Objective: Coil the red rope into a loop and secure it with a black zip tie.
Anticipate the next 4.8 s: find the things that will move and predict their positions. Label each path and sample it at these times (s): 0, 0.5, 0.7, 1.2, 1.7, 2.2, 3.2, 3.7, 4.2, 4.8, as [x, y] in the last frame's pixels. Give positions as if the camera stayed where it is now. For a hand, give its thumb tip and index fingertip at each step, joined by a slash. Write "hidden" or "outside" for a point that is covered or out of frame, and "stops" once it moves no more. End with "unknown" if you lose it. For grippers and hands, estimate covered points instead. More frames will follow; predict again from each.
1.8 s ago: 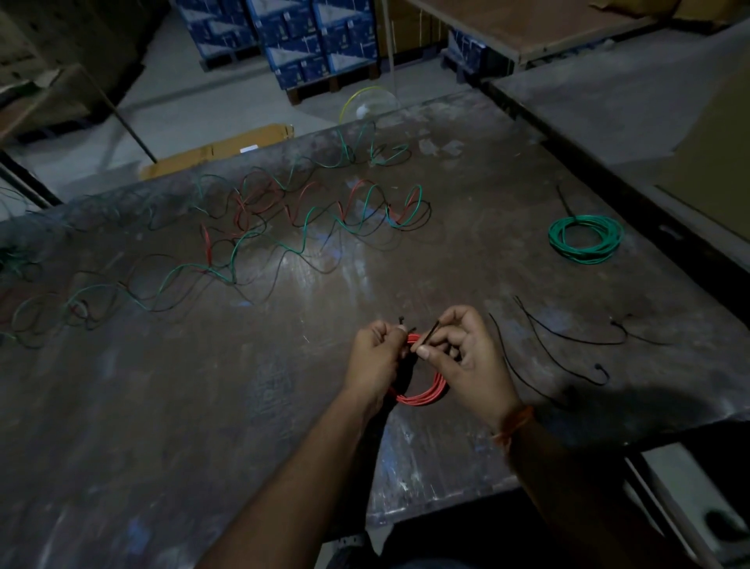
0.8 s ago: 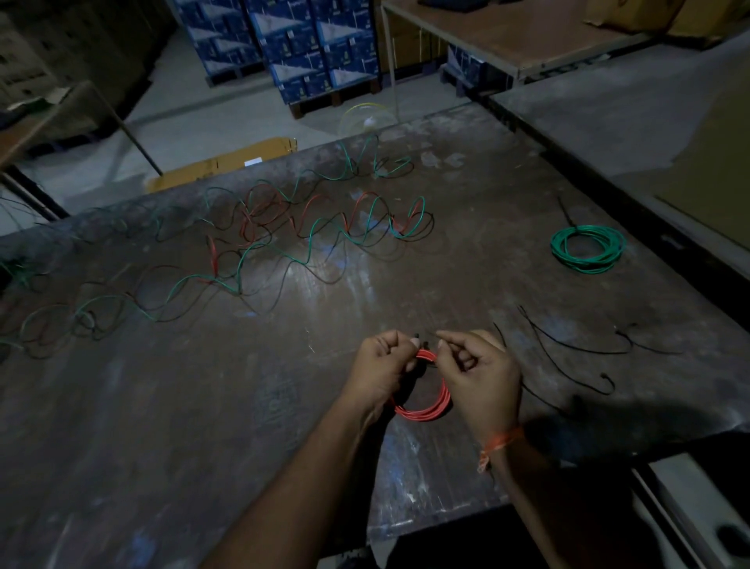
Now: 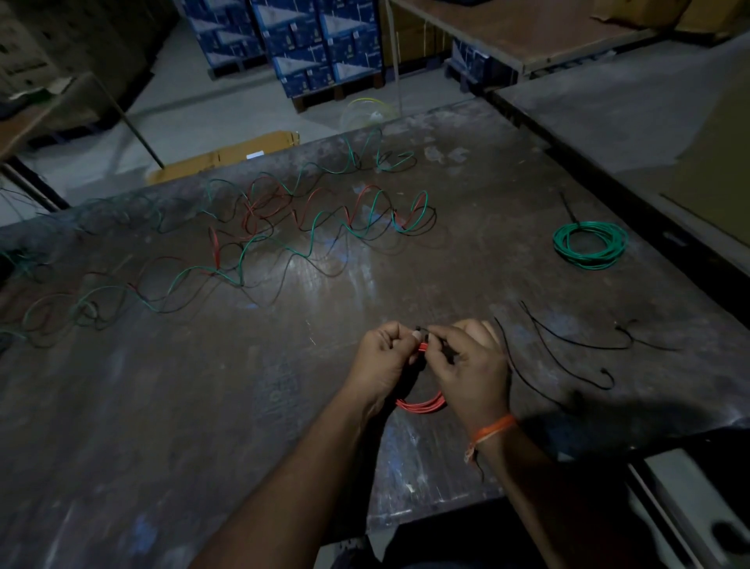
red rope coil: [421, 380] [421, 381] [422, 385] [421, 385] [422, 386] [423, 388] [430, 384] [424, 376] [424, 373] [421, 355]
black zip tie: [423, 333] [422, 333] [422, 333] [420, 331] [421, 331] [418, 330] [424, 329] [425, 321] [417, 315] [390, 287]
left hand: [419, 335]/[415, 349] [419, 336]/[416, 348] [419, 336]/[419, 349] [417, 335]/[416, 345] [418, 337]/[420, 345] [421, 338]/[421, 346] [419, 342]/[420, 354] [417, 329]/[423, 340] [420, 330]/[420, 344] [404, 314]/[408, 329]
right hand: [435, 336]/[431, 333] [434, 335]/[430, 333] [431, 332]/[431, 336] [427, 338]/[430, 338] [427, 339]/[429, 343] [421, 338]/[424, 342] [416, 306]/[420, 315] [415, 311]/[423, 314] [418, 296]/[420, 301] [434, 341]/[429, 327]

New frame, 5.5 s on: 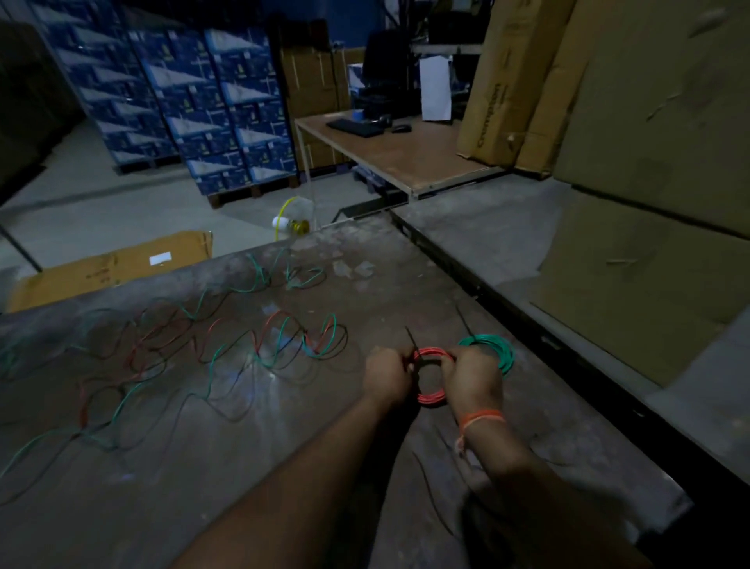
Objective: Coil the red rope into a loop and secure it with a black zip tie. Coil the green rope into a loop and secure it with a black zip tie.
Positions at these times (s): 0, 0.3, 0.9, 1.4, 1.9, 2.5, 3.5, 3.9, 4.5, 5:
green rope: [152, 381] [152, 381] [152, 381] [179, 429] [176, 483] [84, 509] outside outside outside outside
left hand: [409, 364]/[412, 360] [389, 363]/[392, 358] [230, 393]/[222, 390] [193, 461]/[194, 440] [159, 544]/[168, 532] outside outside outside outside outside
right hand: [448, 352]/[447, 353] [427, 362]/[438, 364] [268, 381]/[271, 365] [230, 438]/[241, 412] [236, 503]/[242, 488] [49, 546]/[141, 515] outside outside outside outside

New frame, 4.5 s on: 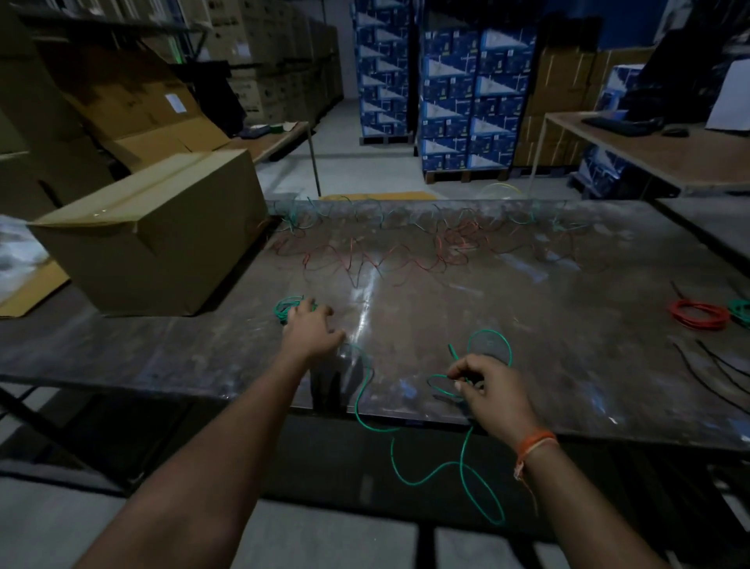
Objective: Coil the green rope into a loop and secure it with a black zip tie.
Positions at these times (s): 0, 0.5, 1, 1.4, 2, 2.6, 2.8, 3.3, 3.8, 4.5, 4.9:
green rope: [381, 428] [373, 432] [448, 422] [486, 441] [506, 409] [486, 367] [480, 363] [476, 367] [376, 337] [426, 381] [431, 391]
left hand: [341, 332]/[329, 313] [328, 339]/[309, 344] [365, 374]/[348, 386] [465, 416]/[468, 428] [499, 384]/[512, 406] [477, 341]/[489, 355] [467, 332]/[481, 350] [465, 350]/[473, 369] [344, 314]/[347, 318] [419, 357]/[439, 381] [412, 363]/[430, 382]
right hand: [462, 387]/[450, 379] [450, 386]/[436, 378] [499, 429]/[477, 430] [543, 473]/[519, 476] [525, 388]/[526, 391] [509, 349]/[497, 364] [499, 346]/[491, 368] [506, 353]/[503, 374] [508, 427]/[510, 424] [451, 367]/[444, 361] [443, 369]/[429, 375]

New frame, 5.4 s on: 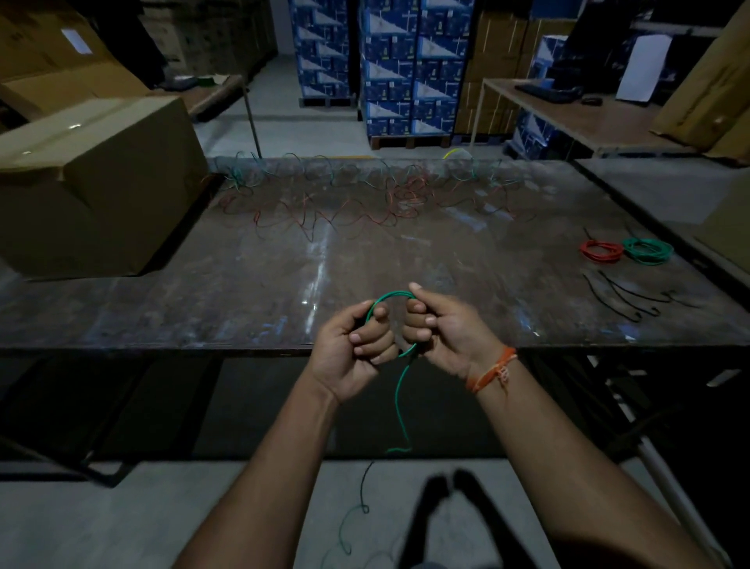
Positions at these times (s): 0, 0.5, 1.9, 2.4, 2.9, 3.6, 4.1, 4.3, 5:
green rope: [394, 321] [371, 324] [409, 331] [471, 336] [465, 328] [376, 308] [402, 313] [409, 313] [423, 323]
left hand: [375, 303]/[383, 314] [349, 301]/[344, 308] [388, 301]/[393, 318] [446, 317]/[459, 326] [437, 305]/[446, 313] [349, 291]/[362, 295] [392, 295]/[407, 307] [396, 291]/[408, 309] [407, 296]/[418, 318]
right hand: [408, 286]/[421, 309] [401, 336]/[402, 341] [409, 300]/[401, 320] [477, 300]/[482, 326] [476, 301]/[467, 320] [454, 357]/[447, 352] [417, 315]/[402, 295] [414, 295]/[410, 285] [429, 297]/[425, 316]

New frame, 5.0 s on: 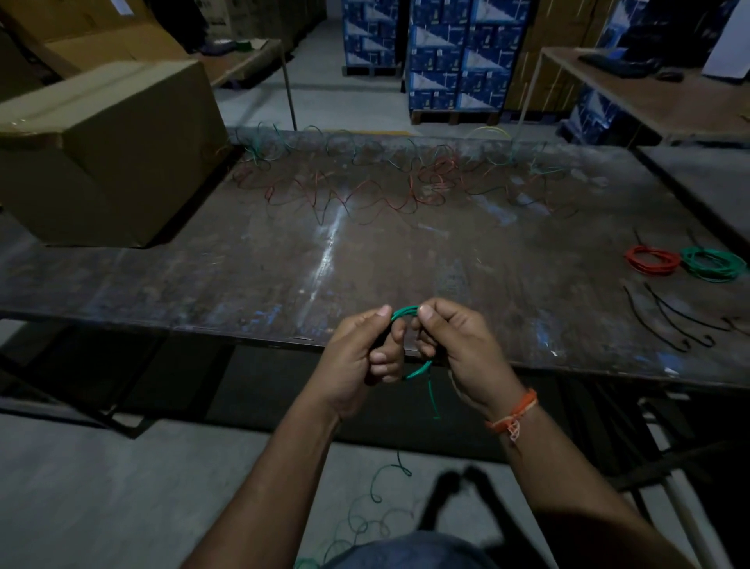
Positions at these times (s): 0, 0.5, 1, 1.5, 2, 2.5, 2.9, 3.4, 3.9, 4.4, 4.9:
green rope: [408, 339] [404, 342] [355, 313] [355, 317] [396, 335] [407, 339] [411, 345] [412, 342] [366, 325] [357, 322] [387, 341]
left hand: [392, 306]/[399, 334] [386, 312]/[392, 326] [325, 294]/[326, 298] [330, 293]/[347, 298] [381, 309]/[392, 328] [388, 304]/[392, 327] [385, 312]/[390, 330] [397, 313]/[403, 328] [341, 305]/[339, 313] [333, 301]/[346, 309] [381, 312]/[392, 330]
right hand: [419, 309]/[412, 329] [420, 312]/[404, 330] [424, 396]/[425, 395] [447, 366]/[437, 362] [409, 315]/[399, 307] [412, 310]/[411, 322] [429, 305]/[433, 336] [435, 308]/[445, 333] [428, 387]/[425, 380] [440, 387]/[430, 382] [406, 320]/[391, 311]

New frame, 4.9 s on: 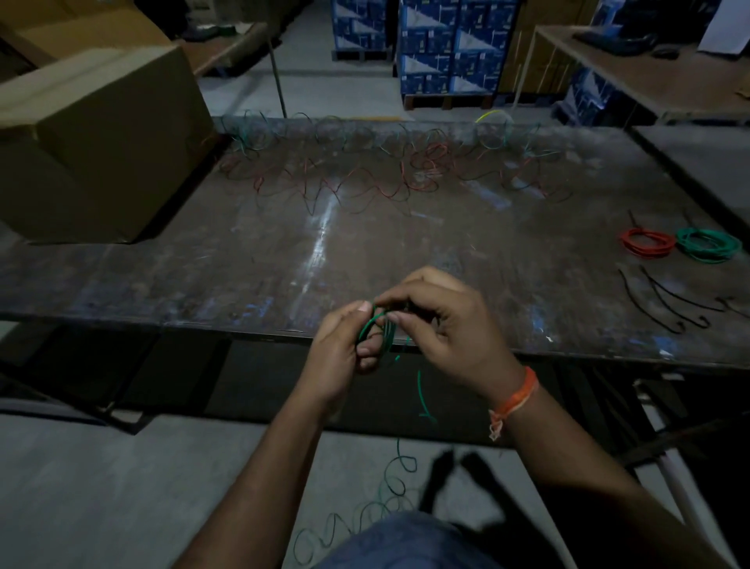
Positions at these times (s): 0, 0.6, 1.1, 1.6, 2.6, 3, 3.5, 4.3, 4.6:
green rope: [379, 332] [392, 336] [399, 335] [400, 340] [368, 339] [383, 346] [380, 354] [341, 356] [331, 358]
left hand: [372, 303]/[383, 321] [367, 305]/[372, 323] [383, 305]/[392, 324] [373, 307]/[378, 323] [350, 310]/[364, 327] [365, 306]/[383, 341] [352, 315]/[361, 341] [320, 318]/[324, 341] [307, 317]/[305, 337]
right hand: [397, 311]/[382, 301] [408, 297]/[404, 324] [414, 291]/[424, 318] [430, 307]/[405, 332] [395, 345]/[386, 340] [386, 311]/[382, 299] [397, 313]/[397, 347] [370, 315]/[367, 346] [351, 303]/[346, 345]

